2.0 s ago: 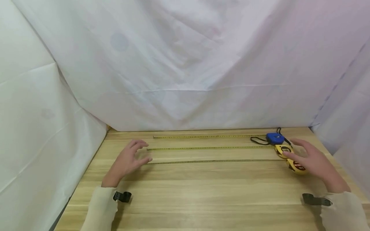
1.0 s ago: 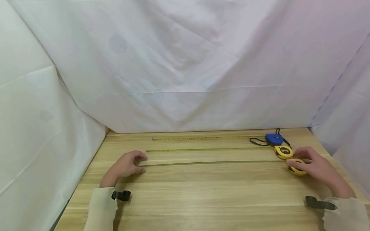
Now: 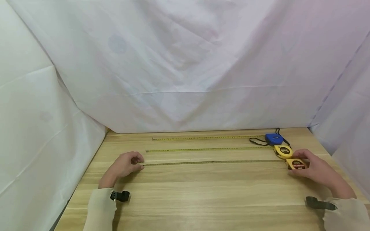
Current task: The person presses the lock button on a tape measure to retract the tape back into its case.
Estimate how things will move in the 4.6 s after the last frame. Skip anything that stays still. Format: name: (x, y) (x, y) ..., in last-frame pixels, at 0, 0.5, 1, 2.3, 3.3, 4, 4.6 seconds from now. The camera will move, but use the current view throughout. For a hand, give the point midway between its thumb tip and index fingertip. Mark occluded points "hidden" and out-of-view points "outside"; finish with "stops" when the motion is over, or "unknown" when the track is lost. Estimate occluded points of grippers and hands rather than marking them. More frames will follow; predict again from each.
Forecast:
yellow tape measure with red and black label: (297, 166) (297, 165) (297, 165) (302, 164) (306, 156) (305, 154) (305, 153)
left hand: (143, 167) (142, 168) (142, 168) (141, 162) (139, 157) stops
right hand: (294, 164) (295, 165) (296, 167) (300, 165) (298, 155) (297, 152) (300, 149)

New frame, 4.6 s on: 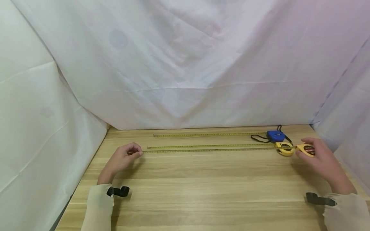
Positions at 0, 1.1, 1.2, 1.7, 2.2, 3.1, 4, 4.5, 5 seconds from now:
yellow tape measure with red and black label: (307, 150) (307, 149) (308, 149) (310, 149) (306, 148) (296, 150) (292, 148) (288, 149) (281, 150)
right hand: (302, 146) (303, 146) (303, 146) (304, 147) (304, 149) (298, 150) (294, 151) (290, 152) (283, 152)

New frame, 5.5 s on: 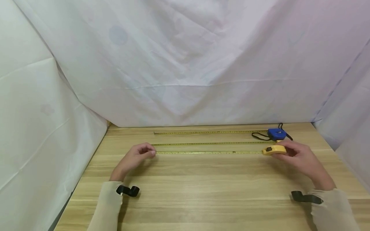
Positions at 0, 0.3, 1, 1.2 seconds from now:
yellow tape measure with red and black label: (275, 150) (272, 150) (268, 148) (265, 147)
left hand: (154, 153) (158, 154) (161, 152) (163, 151)
right hand: (277, 153) (274, 153) (269, 152) (267, 151)

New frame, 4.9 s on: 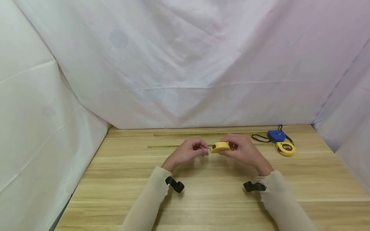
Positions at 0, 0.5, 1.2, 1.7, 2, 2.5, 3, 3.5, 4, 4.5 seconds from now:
yellow tape measure with red and black label: (220, 147) (219, 147) (219, 147) (218, 150) (217, 150) (214, 155) (213, 161) (211, 165) (210, 167) (211, 168)
left hand: (209, 152) (208, 152) (211, 149) (215, 152) (215, 155) (214, 159) (213, 165) (210, 169) (209, 171) (207, 170)
right hand: (220, 150) (219, 151) (219, 151) (217, 153) (216, 153) (213, 159) (213, 165) (212, 170) stops

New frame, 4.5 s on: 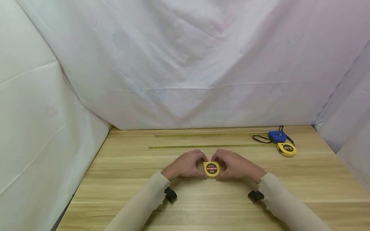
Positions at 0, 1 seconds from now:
left hand: (208, 171) (193, 156)
right hand: (215, 173) (229, 162)

